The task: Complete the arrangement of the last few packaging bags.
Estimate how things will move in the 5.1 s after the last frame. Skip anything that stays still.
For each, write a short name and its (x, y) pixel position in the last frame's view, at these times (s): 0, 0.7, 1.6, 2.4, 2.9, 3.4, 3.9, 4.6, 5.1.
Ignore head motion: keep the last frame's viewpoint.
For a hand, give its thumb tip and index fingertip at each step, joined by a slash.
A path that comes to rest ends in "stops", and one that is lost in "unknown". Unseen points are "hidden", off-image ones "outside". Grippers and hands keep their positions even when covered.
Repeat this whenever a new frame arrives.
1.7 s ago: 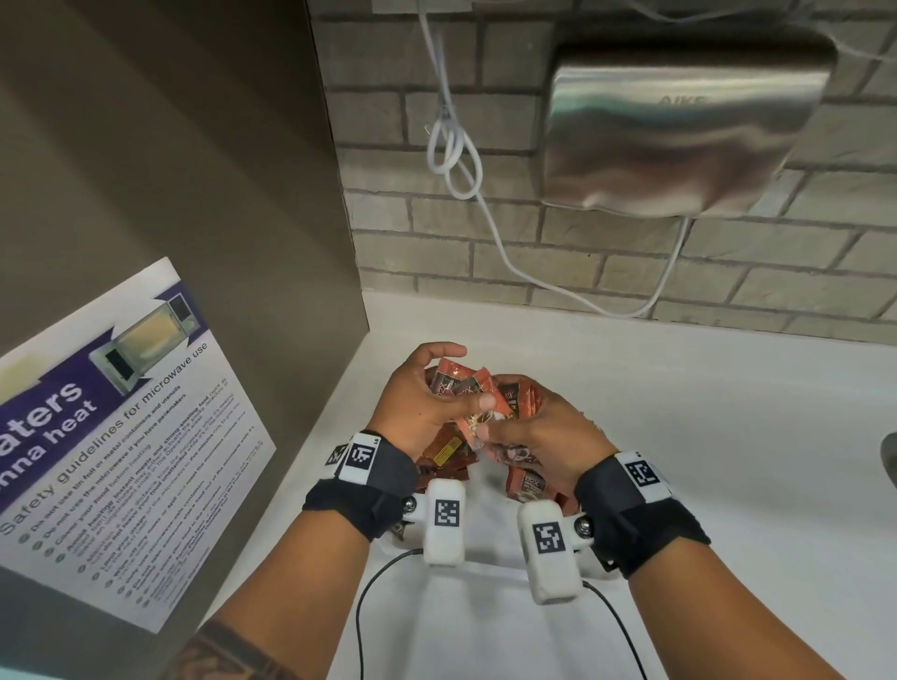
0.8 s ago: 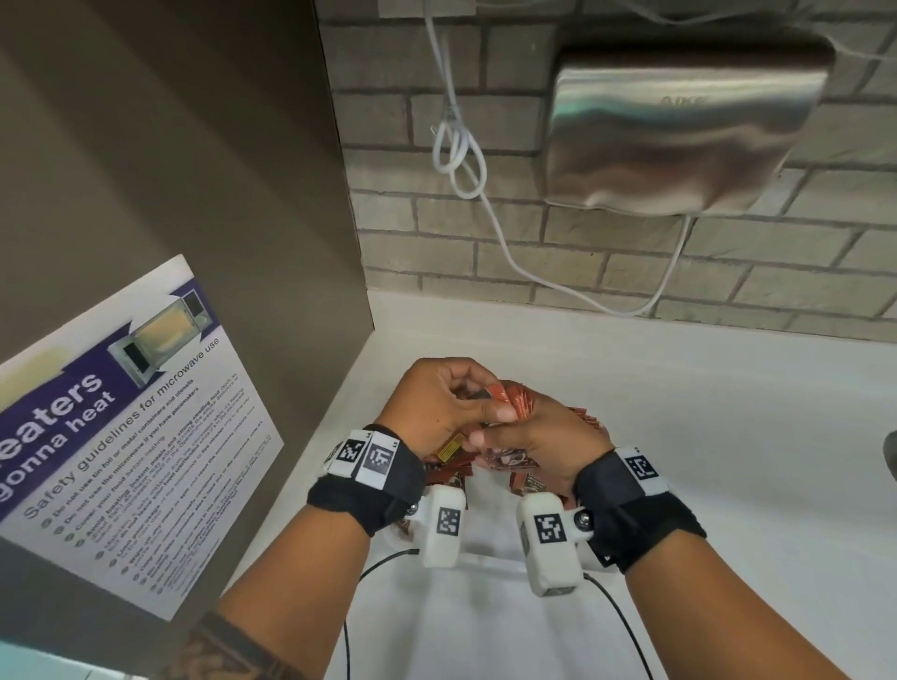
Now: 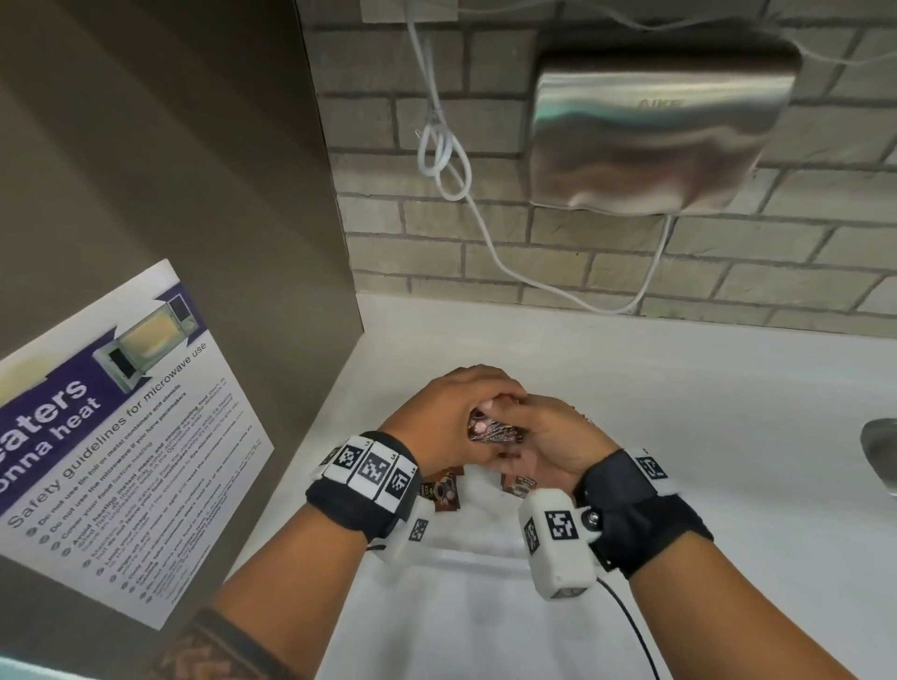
stack of red and black coffee sachets: (493, 428) (487, 399) (495, 410) (514, 513) (516, 515) (503, 490) (486, 440) (505, 510) (521, 515)
red and black coffee sachet: hidden hidden (516, 412) (527, 478) (531, 481) (533, 485) (533, 485) hidden hidden
red and black coffee sachet: hidden hidden hidden hidden hidden hidden (518, 442) (528, 484) (534, 487)
left hand: (502, 450)/(527, 394) (516, 386)/(529, 362) (528, 443)/(524, 409) (493, 522)/(519, 502) (497, 527)/(521, 504) (498, 524)/(505, 497) (521, 478)/(520, 454) (500, 525)/(506, 519) (519, 535)/(516, 521)
right hand: (480, 406)/(473, 403) (487, 401)/(483, 383) (529, 394)/(530, 395) (540, 475)/(539, 480) (538, 481)/(538, 474) (543, 456)/(542, 452) (537, 436)/(536, 432) (534, 474)/(532, 482) (535, 480)/(532, 478)

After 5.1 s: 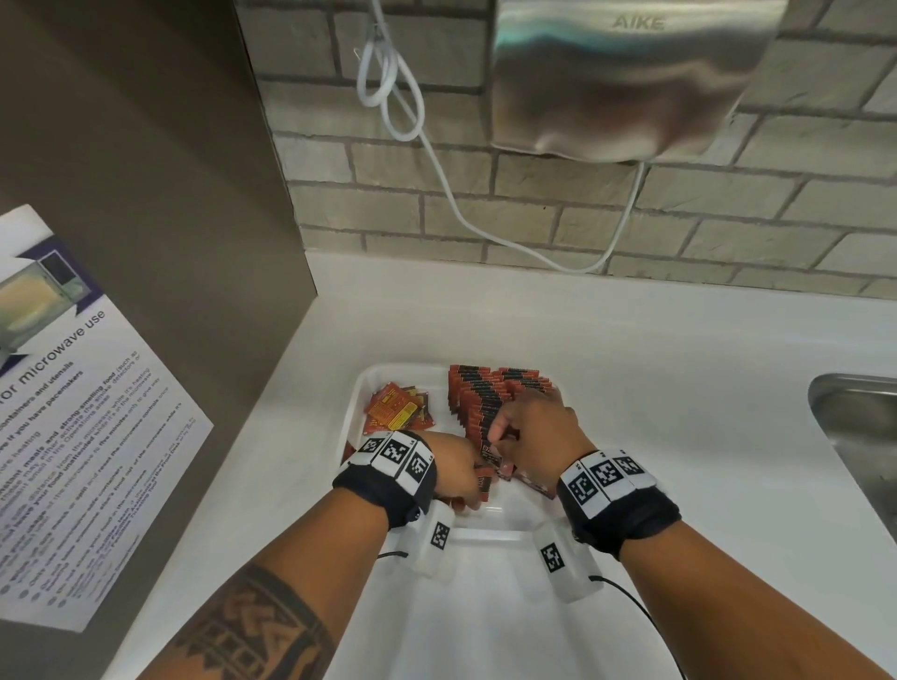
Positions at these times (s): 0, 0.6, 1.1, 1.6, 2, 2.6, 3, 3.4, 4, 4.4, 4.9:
stack of red and black coffee sachets: (482, 484) (479, 485) (460, 415) (448, 408) (446, 458) (484, 481) (478, 476) (387, 387) (350, 380) stops
bunch of orange and yellow coffee sachets: (398, 409) (398, 409) (398, 409) (398, 409) (398, 409) (398, 409) (398, 409) (398, 409) (354, 428) (340, 435) (359, 454)
red and black coffee sachet: hidden hidden (469, 413) (479, 417) (485, 456) (499, 467) (499, 466) hidden hidden hidden hidden
left hand: (479, 504)/(478, 489) (476, 505)/(478, 490) (482, 456)/(495, 434) (488, 451)/(480, 428) (458, 476)/(437, 482) (493, 503)/(477, 494) (483, 498)/(471, 495) (390, 414)/(378, 420) (347, 393)/(355, 397) stops
right hand: (496, 449)/(493, 447) (491, 401)/(491, 403) (490, 418)/(491, 407) (497, 403)/(496, 402) (508, 442)/(504, 454) (500, 460)/(503, 459) (506, 444)/(505, 441) (422, 468)/(421, 461) (370, 427)/(380, 409) (364, 448)/(378, 440) (375, 466)/(387, 426)

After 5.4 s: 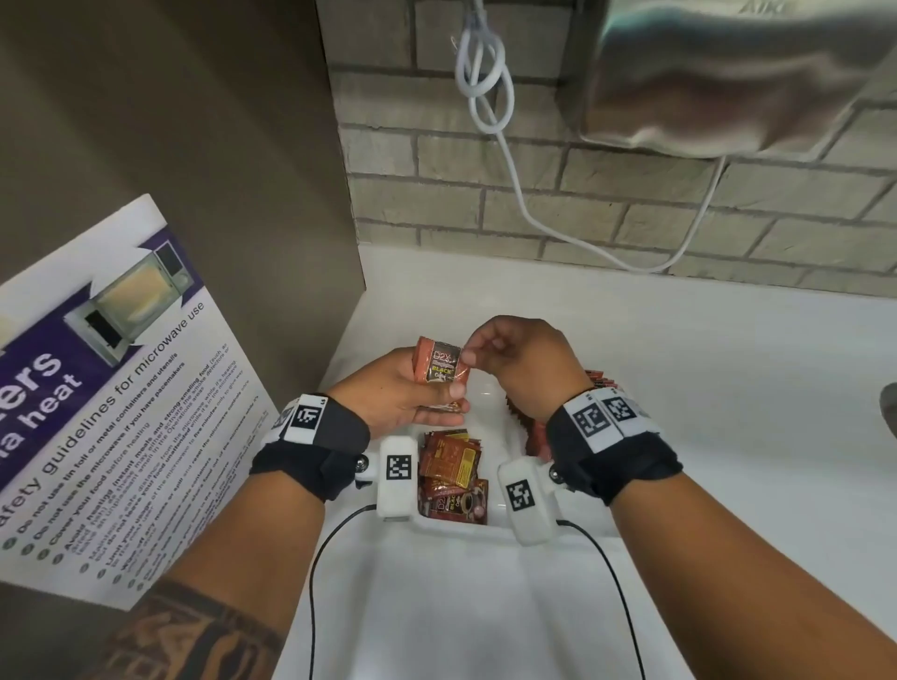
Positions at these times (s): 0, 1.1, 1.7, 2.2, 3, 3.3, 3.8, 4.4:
stack of red and black coffee sachets: (437, 370) (452, 383) hidden hidden (440, 356) hidden hidden hidden
red and black coffee sachet: (444, 365) (481, 362) (484, 375) (484, 379) (484, 379) hidden hidden hidden
red and black coffee sachet: hidden hidden hidden hidden (488, 347) (486, 373) stops
left hand: (464, 393)/(473, 371) (463, 400)/(451, 410) (487, 415)/(475, 422) (480, 413)/(474, 420) (474, 376)/(459, 385) (481, 415)/(468, 423) (491, 415)/(481, 423) (484, 414)/(477, 419)
right hand: (464, 352)/(468, 354) (496, 340)/(494, 343) (504, 357)/(500, 364) (496, 343)/(491, 339) (494, 330)/(495, 329) (500, 361)/(492, 362) (496, 365)/(491, 363) (504, 351)/(488, 352)

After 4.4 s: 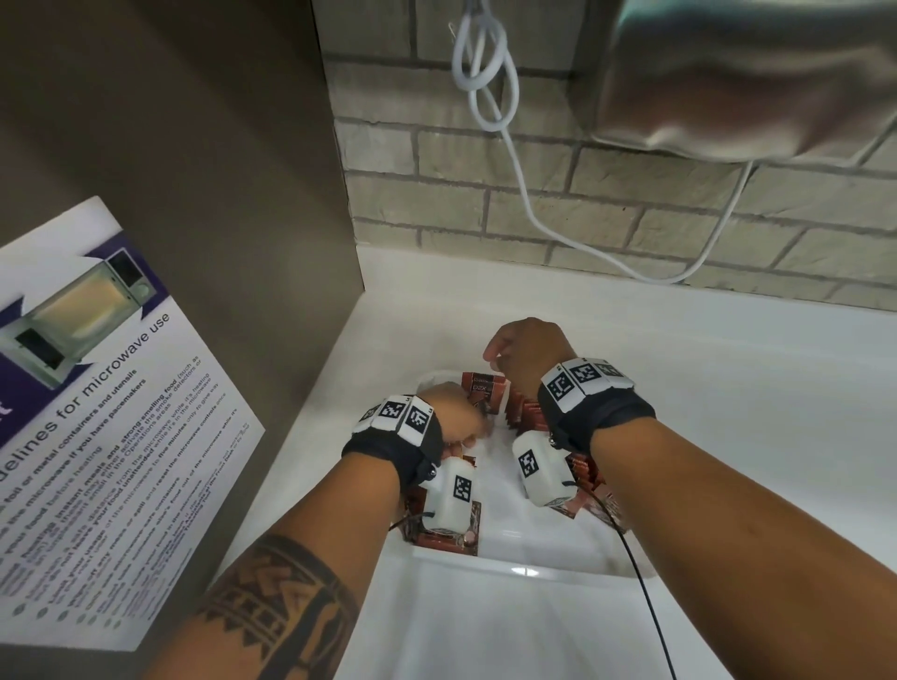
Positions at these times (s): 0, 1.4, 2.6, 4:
left hand: (479, 432)/(471, 436) (491, 443)/(474, 455) (481, 431)/(493, 419) (477, 437)/(477, 433)
right hand: (503, 364)/(485, 366) (504, 373)/(498, 375) (487, 376)/(490, 377) (499, 391)/(487, 396)

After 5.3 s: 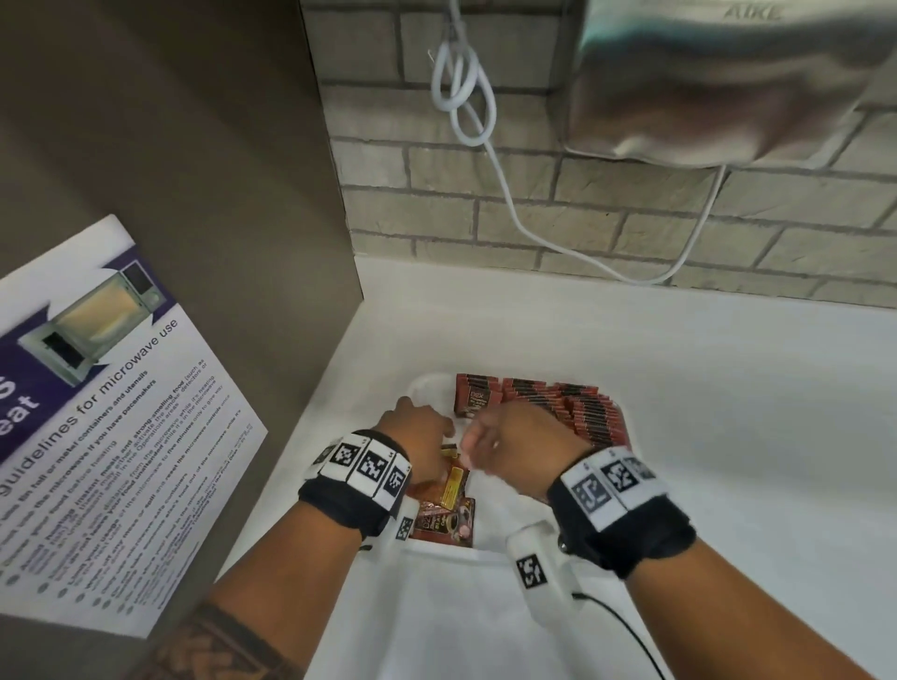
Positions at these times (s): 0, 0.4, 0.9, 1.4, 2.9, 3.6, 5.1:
bunch of orange and yellow coffee sachets: (446, 484) (447, 473) (438, 467) (474, 414) (525, 442) (464, 418) (479, 409)
left hand: (443, 464)/(453, 427) (432, 463)/(443, 438) (430, 470)/(446, 445) (477, 380)/(494, 364) (496, 408)/(487, 386) (468, 399)/(446, 373) (495, 394)/(473, 362)
right hand: (465, 450)/(463, 455) (454, 486)/(466, 442) (447, 480)/(448, 478) (477, 423)/(477, 405) (537, 411)/(512, 404) (534, 408)/(510, 400) (470, 419)/(482, 380)

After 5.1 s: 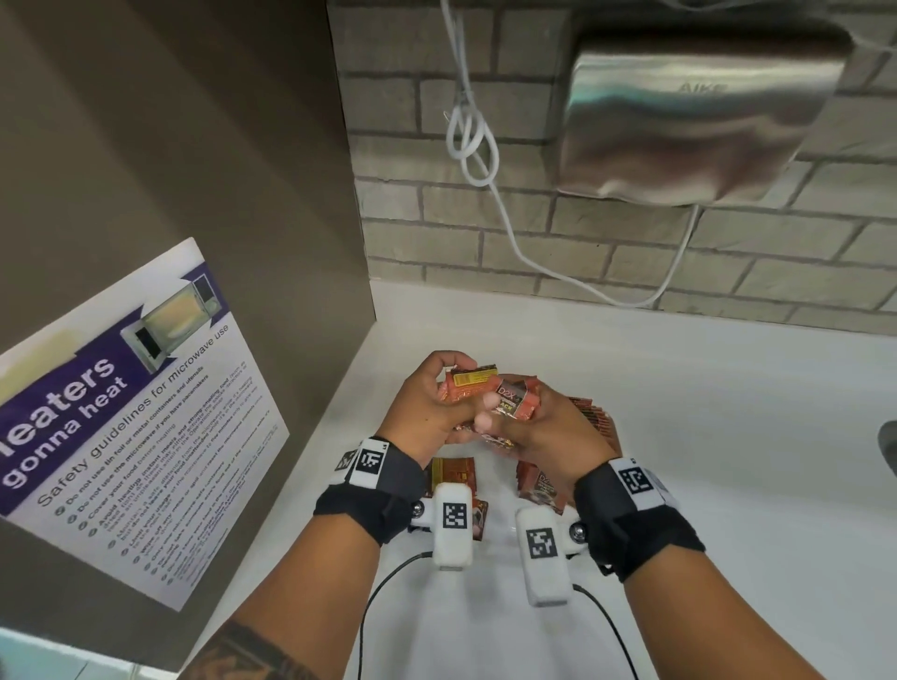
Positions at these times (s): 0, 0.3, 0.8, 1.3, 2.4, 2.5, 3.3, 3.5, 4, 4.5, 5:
bunch of orange and yellow coffee sachets: (484, 391) (486, 396) (492, 406) (490, 390) (502, 388) (503, 394) (499, 408) (497, 388) (478, 374) (471, 390) (420, 385)
left hand: (497, 394)/(478, 368) (486, 391)/(476, 366) (486, 380)/(489, 376) (484, 377)/(475, 369) (480, 377)/(463, 345) (491, 378)/(483, 355) (509, 435)/(531, 382) (517, 429)/(527, 347) (497, 367)/(512, 355) (494, 416)/(496, 394) (428, 397)/(439, 384)
right hand: (475, 415)/(486, 384) (533, 403)/(527, 370) (520, 412)/(505, 398) (498, 383)/(522, 367) (496, 413)/(492, 403) (486, 419)/(481, 418) (495, 385)/(484, 385) (499, 379)/(494, 381) (512, 366)/(517, 347) (500, 369)/(501, 365) (500, 376)/(496, 379)

